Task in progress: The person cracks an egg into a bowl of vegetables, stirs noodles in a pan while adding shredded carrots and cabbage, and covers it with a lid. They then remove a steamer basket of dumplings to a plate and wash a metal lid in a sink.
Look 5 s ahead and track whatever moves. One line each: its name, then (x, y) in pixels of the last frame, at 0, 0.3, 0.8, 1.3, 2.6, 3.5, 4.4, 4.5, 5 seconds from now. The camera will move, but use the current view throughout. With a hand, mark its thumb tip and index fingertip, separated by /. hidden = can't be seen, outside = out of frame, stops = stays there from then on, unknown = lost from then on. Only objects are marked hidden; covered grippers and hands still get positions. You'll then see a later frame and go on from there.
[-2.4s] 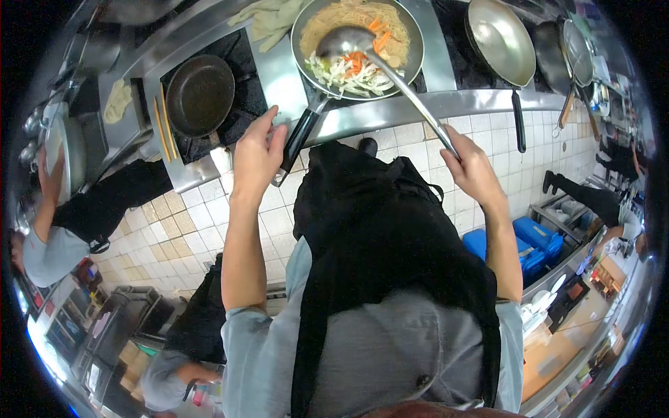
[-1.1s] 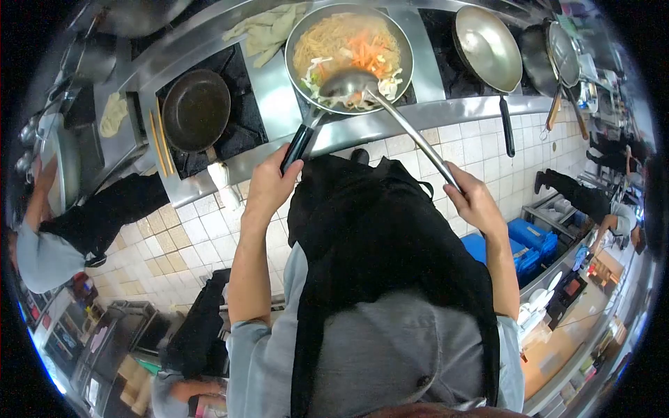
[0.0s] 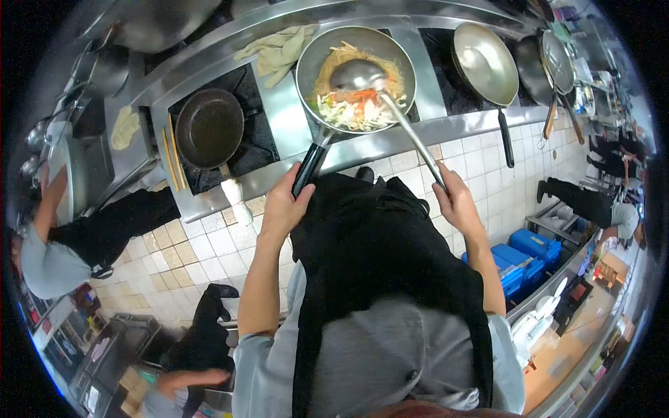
long metal ladle with wooden handle: (406, 125) (419, 119) outside outside (457, 52) (429, 146) (475, 103) (467, 107) (474, 134)
left hand: (311, 187)/(296, 163) (313, 193)/(295, 166) (288, 204)/(269, 178) (226, 235)/(208, 221) (242, 238)/(223, 216) (288, 220)/(266, 195) (291, 221)/(273, 198) (301, 214)/(281, 190) (305, 198)/(294, 173)
right hand: (435, 186)/(436, 163) (437, 188)/(443, 169) (408, 125)/(389, 68) unknown

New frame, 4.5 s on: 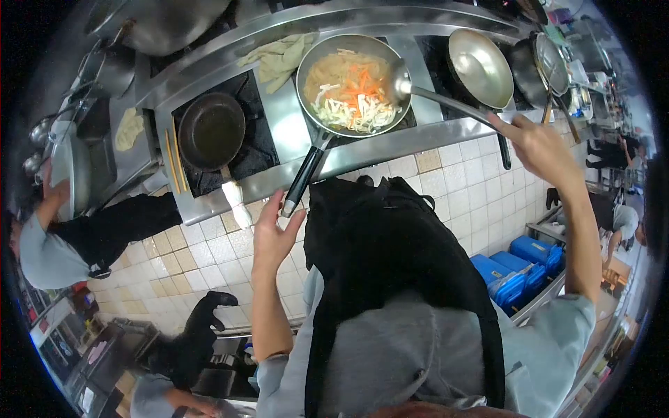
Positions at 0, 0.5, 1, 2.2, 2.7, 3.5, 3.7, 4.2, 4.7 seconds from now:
long metal ladle with wooden handle: (460, 107) (468, 133) (464, 124) (424, 87) (427, 94) stops
glass lid with black knob: outside outside outside outside (356, 76) (354, 85) stops
left hand: (299, 214)/(280, 190) (303, 199)/(293, 174) outside unknown
right hand: (523, 140)/(497, 114) (531, 173)/(513, 145) (474, 190)/(479, 169) (438, 126)/(449, 106) (464, 197)/(469, 189) (443, 204)/(443, 195) (418, 206)/(416, 197) (372, 165)/(379, 161) (363, 164)/(366, 163)

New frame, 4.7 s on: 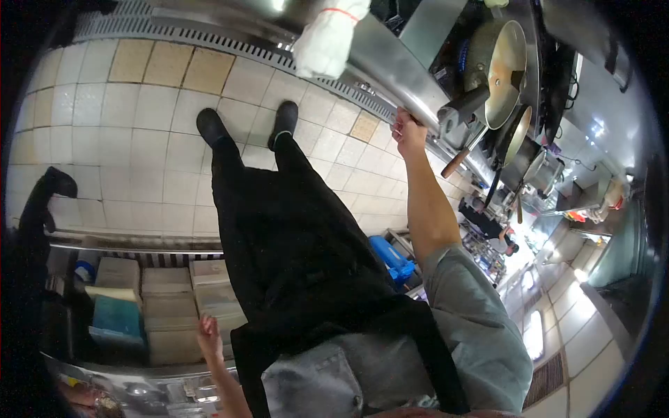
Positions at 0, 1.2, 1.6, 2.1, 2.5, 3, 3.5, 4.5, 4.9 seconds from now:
left hand: (212, 321)/(204, 315) (256, 321)/(248, 320) (192, 327)/(185, 319) (109, 417)/(83, 388) (113, 327)/(116, 315) (57, 349)/(58, 339) unknown
right hand: (401, 111)/(402, 112) (314, 169)/(318, 141) (188, 189)/(181, 158) (56, 192)/(58, 175) unknown

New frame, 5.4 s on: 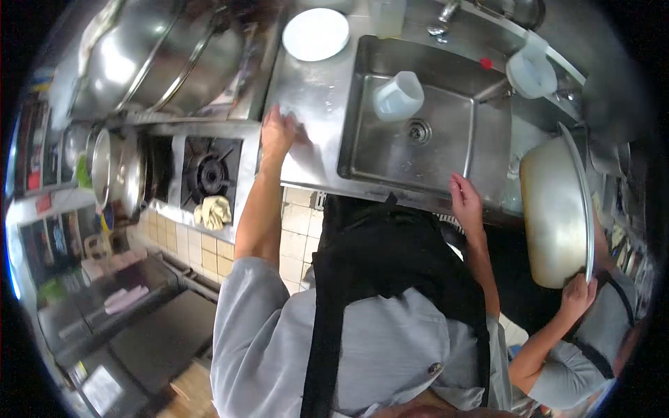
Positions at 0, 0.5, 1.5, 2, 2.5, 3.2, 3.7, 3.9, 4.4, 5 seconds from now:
white plate: (316, 33) (316, 33) (314, 30) (300, 122) stops
metal tongs: (489, 91) (489, 91) (505, 89) (480, 106) (310, 101) (298, 84) (297, 29) (297, 3) outside (155, 32)
large domed steel steamer lid: (120, 57) (120, 57) (120, 57) (120, 57) (120, 57) (126, 50) (72, 105) (55, 131) (137, 229) (148, 197)
folded white cloth: (96, 31) (96, 31) (96, 31) hidden hidden (101, 27) (33, 124) hidden (102, 232) (113, 211)
left hand: (289, 118)/(277, 108) (322, 78)/(317, 74) (293, 34)/(290, 36) (285, 144)/(270, 139) (243, 93)/(264, 83) (90, 30)/(84, 31) unknown
right hand: (454, 184)/(454, 175) (479, 157)/(491, 148) (510, 91)/(513, 90) (487, 116)/(489, 107) (335, 108)/(326, 89) (284, 117)/(284, 94) unknown

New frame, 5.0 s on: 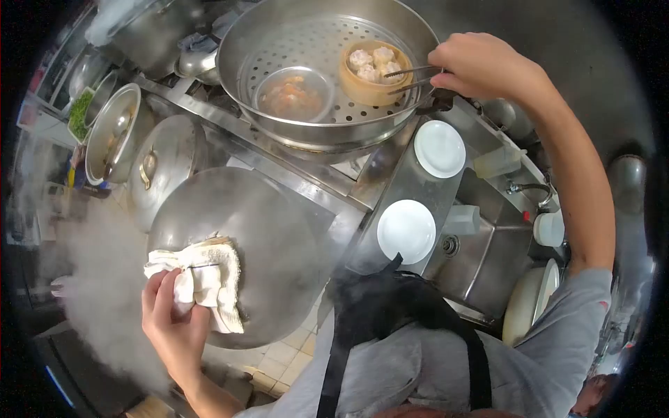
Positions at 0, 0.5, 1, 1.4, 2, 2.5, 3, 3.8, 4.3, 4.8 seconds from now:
metal tongs: (418, 77) (409, 78) (562, 96) (480, 236) (446, 249) (452, 272) (442, 265) (502, 307) (511, 313) (505, 306)
large domed steel steamer lid: (238, 256) (179, 249) (133, 149) (174, 82) (302, 52) (320, 44) (316, 46) (385, 55) stops
folded white cloth: (204, 280) (124, 277) (39, 120) (110, 23) outside outside outside outside stops
bamboo basket of dumplings: (375, 71) (370, 69) (511, 68) (452, 198) (409, 227) stops
left hand: (188, 307)/(174, 273) (110, 305)/(84, 268) unknown
right hand: (441, 79)/(449, 69) (435, 79)/(440, 67) (586, 127)/(589, 116) (504, 247)/(505, 239) (454, 266)/(460, 258) (452, 286)/(457, 280) (445, 280)/(450, 274) (492, 313)/(499, 310) (511, 323)/(512, 322) (473, 283)/(472, 276)

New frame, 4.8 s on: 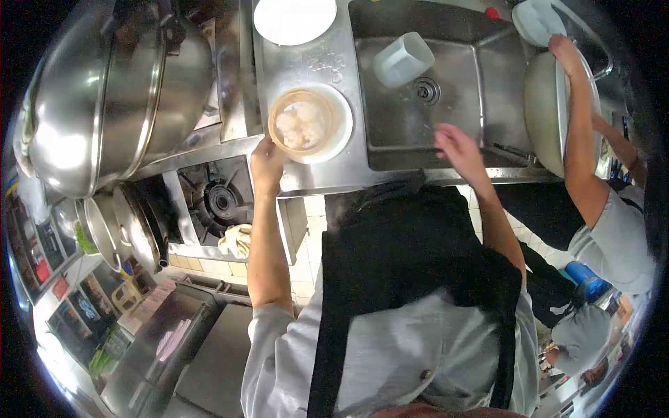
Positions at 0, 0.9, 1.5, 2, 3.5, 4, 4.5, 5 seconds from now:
white plate: (316, 123) (384, 125) (490, 246) (520, 291) (574, 283) (604, 260) (617, 244) (624, 241)
bamboo basket of dumplings: (301, 122) (390, 118) (509, 251) (534, 308) (584, 287) (611, 262) (624, 247) (630, 244)
left hand: (285, 143)/(281, 134) (343, 94)/(363, 82) (532, 239)/(531, 243) (552, 293)/(550, 294) (593, 292)/(590, 291) (621, 258)/(618, 259) (632, 247)/(629, 245) (636, 248)/(634, 244)
right hand: (442, 139)/(440, 127) (430, 153)/(426, 139) (525, 315)/(531, 291) (540, 336)/(541, 322) (540, 332)/(539, 328) (567, 301)/(565, 300) (585, 282)/(584, 281) (590, 285)/(589, 282)

